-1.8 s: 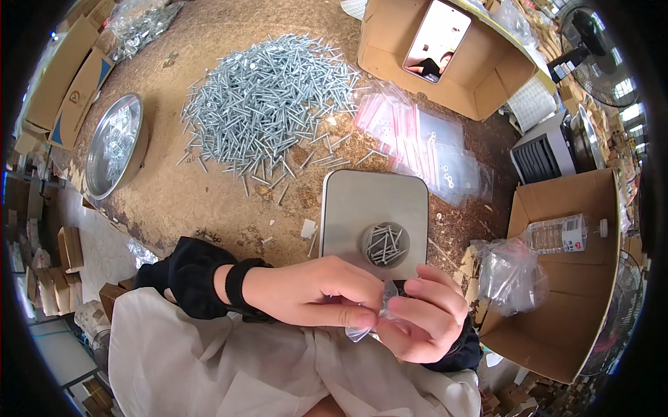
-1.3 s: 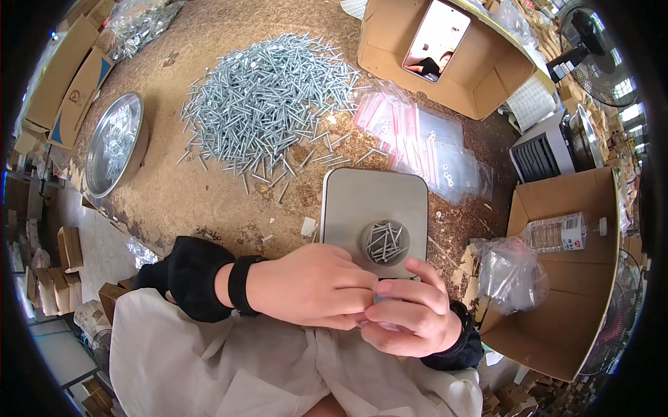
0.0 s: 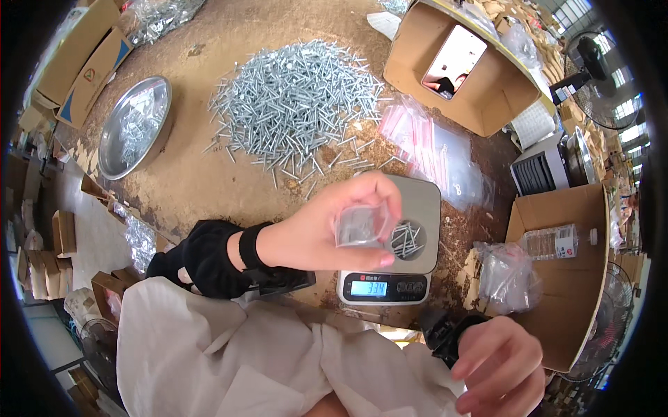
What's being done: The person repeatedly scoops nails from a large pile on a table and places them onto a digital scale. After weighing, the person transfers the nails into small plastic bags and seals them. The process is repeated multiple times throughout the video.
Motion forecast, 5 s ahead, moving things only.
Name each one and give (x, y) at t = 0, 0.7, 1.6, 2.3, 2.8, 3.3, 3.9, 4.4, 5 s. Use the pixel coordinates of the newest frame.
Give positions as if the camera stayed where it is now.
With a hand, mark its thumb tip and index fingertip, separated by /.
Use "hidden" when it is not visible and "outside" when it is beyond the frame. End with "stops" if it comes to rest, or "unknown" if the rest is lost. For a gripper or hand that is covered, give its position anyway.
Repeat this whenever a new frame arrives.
small translucent plastic cup: (406, 240) (406, 240) (415, 287) (437, 279) (414, 215) stops
small clear zip bag: (362, 225) (371, 229) (388, 269) (390, 269) (380, 251) (374, 253) (405, 277) (405, 298) (407, 310)
bunch of silver nails: (405, 240) (405, 240) (406, 280) (391, 269) (378, 253) (374, 254) hidden hidden hidden
left hand: (389, 262)/(395, 223) (377, 218)/(384, 208) (396, 295)/(407, 262) (401, 293)/(403, 272) (400, 283)/(394, 257) (389, 276)/(417, 226) (391, 278)/(393, 272) (386, 294)/(388, 287) (388, 303)/(390, 292)
right hand: outside (435, 276)/(447, 217) (383, 291)/(417, 227) (469, 284)/(434, 209) (417, 254)/(417, 219) (396, 270)/(391, 257) (403, 280)/(418, 273) (389, 296)/(401, 286) (385, 308)/(400, 294)

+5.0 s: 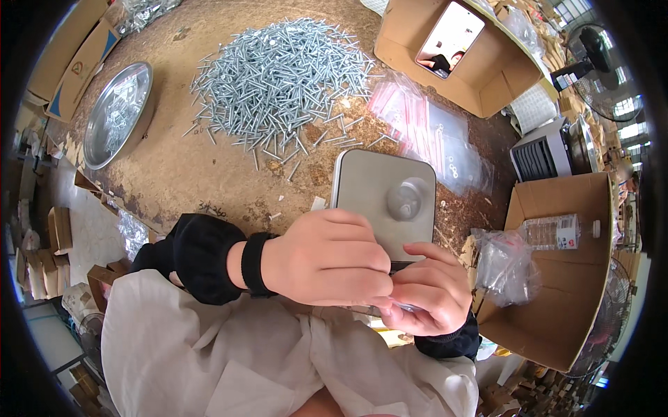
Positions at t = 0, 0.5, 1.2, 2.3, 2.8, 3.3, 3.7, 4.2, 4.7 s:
small translucent plastic cup: (407, 199) (407, 199) (407, 199) (407, 199) (407, 199) (407, 199) (407, 199) (388, 227) (393, 231)
small clear zip bag: (397, 304) (390, 288) (380, 262) hidden hidden hidden hidden hidden hidden
bunch of silver nails: hidden hidden hidden hidden (305, 129) (316, 137) (315, 138) (387, 217) (394, 230)
left hand: (377, 297)/(378, 285) (385, 309)/(384, 298) (369, 245)/(367, 237) (315, 132)/(286, 98) (302, 139)/(292, 119) (302, 150)/(300, 133) (301, 140)/(304, 125) (373, 219)/(386, 202) (383, 246)/(415, 214)
right hand: (373, 301)/(389, 287) (379, 304)/(389, 300) (395, 297)/(411, 294) (437, 213)/(449, 190) (424, 222)/(433, 198) (425, 222)/(431, 201) (425, 221)/(433, 198) (379, 246)/(409, 175) (377, 250)/(416, 171)

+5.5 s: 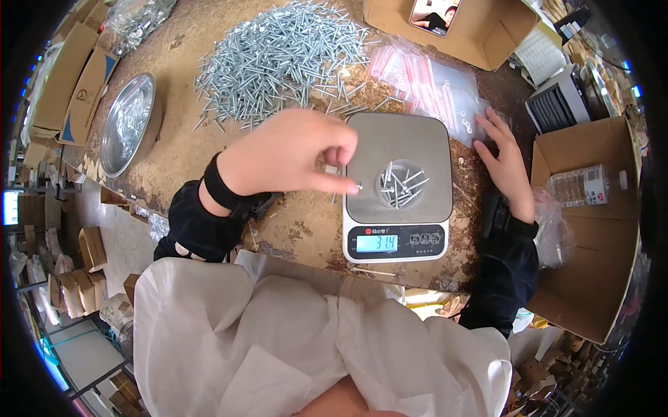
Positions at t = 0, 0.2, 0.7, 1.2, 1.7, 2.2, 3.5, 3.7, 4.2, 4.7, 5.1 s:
small clear zip bag: hidden hidden hidden (481, 123) (482, 130) (424, 184) (411, 225) (412, 229) (383, 264) (382, 257) (355, 257)
single silver nail: hidden hidden hidden (328, 179) (391, 170) hidden hidden hidden hidden hidden hidden
left hand: (350, 180)/(331, 158) (351, 194)/(340, 180) (368, 173)/(358, 159) (319, 187)/(314, 176) (390, 177)/(393, 156) (396, 213)/(394, 172) (394, 248)/(382, 236) (391, 265)/(379, 251) (394, 253)/(378, 254) (355, 271)/(348, 264) (376, 271)/(414, 219)
right hand: (479, 143)/(480, 117) (478, 145)/(481, 118) (479, 145)/(482, 120) (475, 146)/(482, 123) (488, 137)/(494, 134) (432, 212)/(434, 201) (408, 247)/(396, 238) (409, 248)/(399, 244) (403, 260)/(394, 253) (418, 282)/(392, 271) (418, 277)/(383, 280)

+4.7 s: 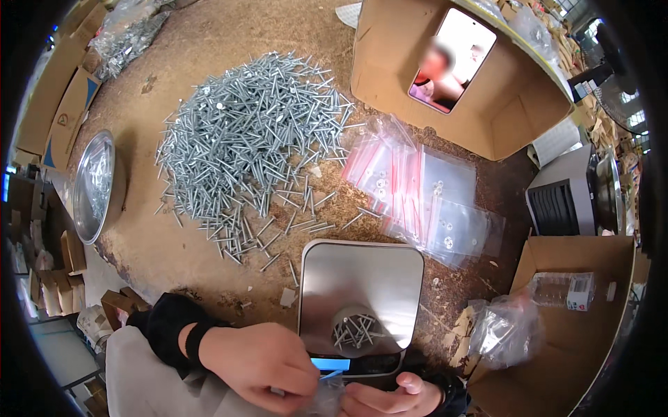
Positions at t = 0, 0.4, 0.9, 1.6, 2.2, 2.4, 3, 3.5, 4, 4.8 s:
small translucent plastic cup: (355, 329) (355, 329) (355, 329) (355, 329) (355, 329) (355, 329) (370, 352) (372, 392) (383, 398) (404, 316)
small clear zip bag: (326, 396) (301, 394) (302, 390) (310, 387) (282, 353) (285, 327) (328, 331) (352, 366) (352, 364) (337, 354)
bunch of silver nails: (355, 330) (355, 330) (355, 330) (355, 330) (355, 330) (355, 330) (369, 353) (359, 376) (355, 363) (343, 353)
left hand: (302, 398)/(295, 394) outside/(356, 386) outside/(367, 370) (330, 390)/(336, 379) (315, 363)/(333, 341) (319, 336)/(336, 303) (344, 329)/(364, 307) (371, 381)/(381, 357) (365, 380)/(372, 359) (365, 371)/(357, 362)
right hand: (361, 405)/(336, 401) (369, 386)/(335, 387) (361, 397)/(325, 382) (359, 416)/(337, 398) (398, 364)/(408, 342) (383, 365)/(420, 312) (353, 358)/(398, 310) (340, 398)/(384, 337) outside/(389, 326) (391, 333)/(429, 284)

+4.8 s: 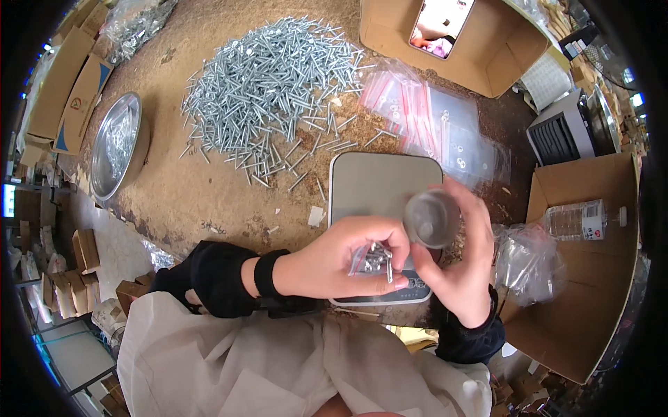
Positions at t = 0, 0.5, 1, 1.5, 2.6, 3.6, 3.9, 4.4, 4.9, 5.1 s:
small translucent plastic cup: (431, 219) (414, 216) stops
small clear zip bag: (371, 261) (368, 263) (371, 282) (399, 287) (399, 302) (384, 332) (381, 318) (175, 176) hidden hidden
bunch of silver nails: (376, 260) (369, 263) (371, 286) (403, 289) hidden hidden hidden (204, 184) hidden hidden
left hand: (400, 284)/(391, 270) (399, 304)/(418, 241) (395, 325)/(426, 253) (390, 313)/(411, 268) (383, 317)/(387, 306) (388, 319)/(387, 315) (377, 308)/(376, 303) (119, 172)/(128, 172) (197, 134)/(198, 105) (253, 169)/(270, 121)
right hand: (420, 246)/(450, 180) (387, 282)/(384, 261) (381, 295)/(375, 268) (400, 306)/(420, 299) (391, 311)/(401, 309) (383, 321)/(393, 316) (391, 316)/(400, 314) (404, 304)/(422, 302) (439, 244)/(445, 234) (437, 241)/(443, 230)

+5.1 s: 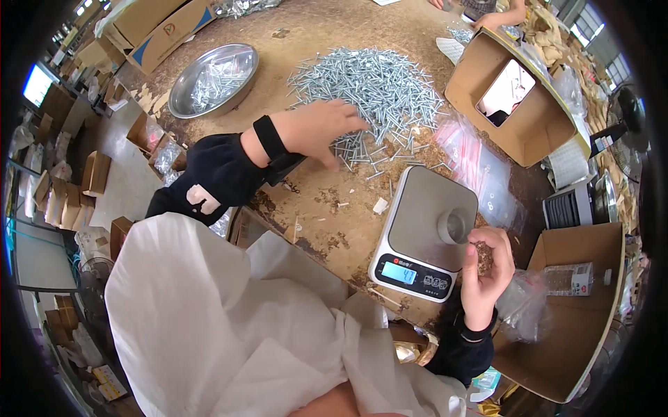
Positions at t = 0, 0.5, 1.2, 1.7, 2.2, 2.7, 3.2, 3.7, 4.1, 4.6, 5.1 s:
small translucent plastic cup: (454, 226) (454, 226) (456, 226) (449, 229) (441, 232) stops
bunch of silver nails: hidden (354, 154) (410, 155) (456, 248) (441, 231) stops
pinch of silver nails: hidden hidden hidden hidden hidden hidden hidden (387, 154) (388, 159) (441, 194) hidden
left hand: (333, 156)/(364, 124) (351, 164)/(351, 144) (413, 166)/(408, 152) (450, 252)/(457, 231) (452, 201)/(457, 182) (446, 208)/(459, 194) (429, 175)/(447, 156) (381, 165)/(387, 147) (385, 158)/(379, 152) (437, 195)/(436, 190) (371, 180)/(373, 166)
right hand: (469, 245)/(475, 238) (453, 251)/(457, 246) (446, 246)/(479, 203) (431, 251)/(454, 218) (480, 236)/(502, 198) (500, 214)/(509, 221) (497, 215)/(506, 223) (500, 220)/(505, 225) (499, 220)/(505, 225) (498, 221)/(504, 226) (495, 217)/(504, 228)

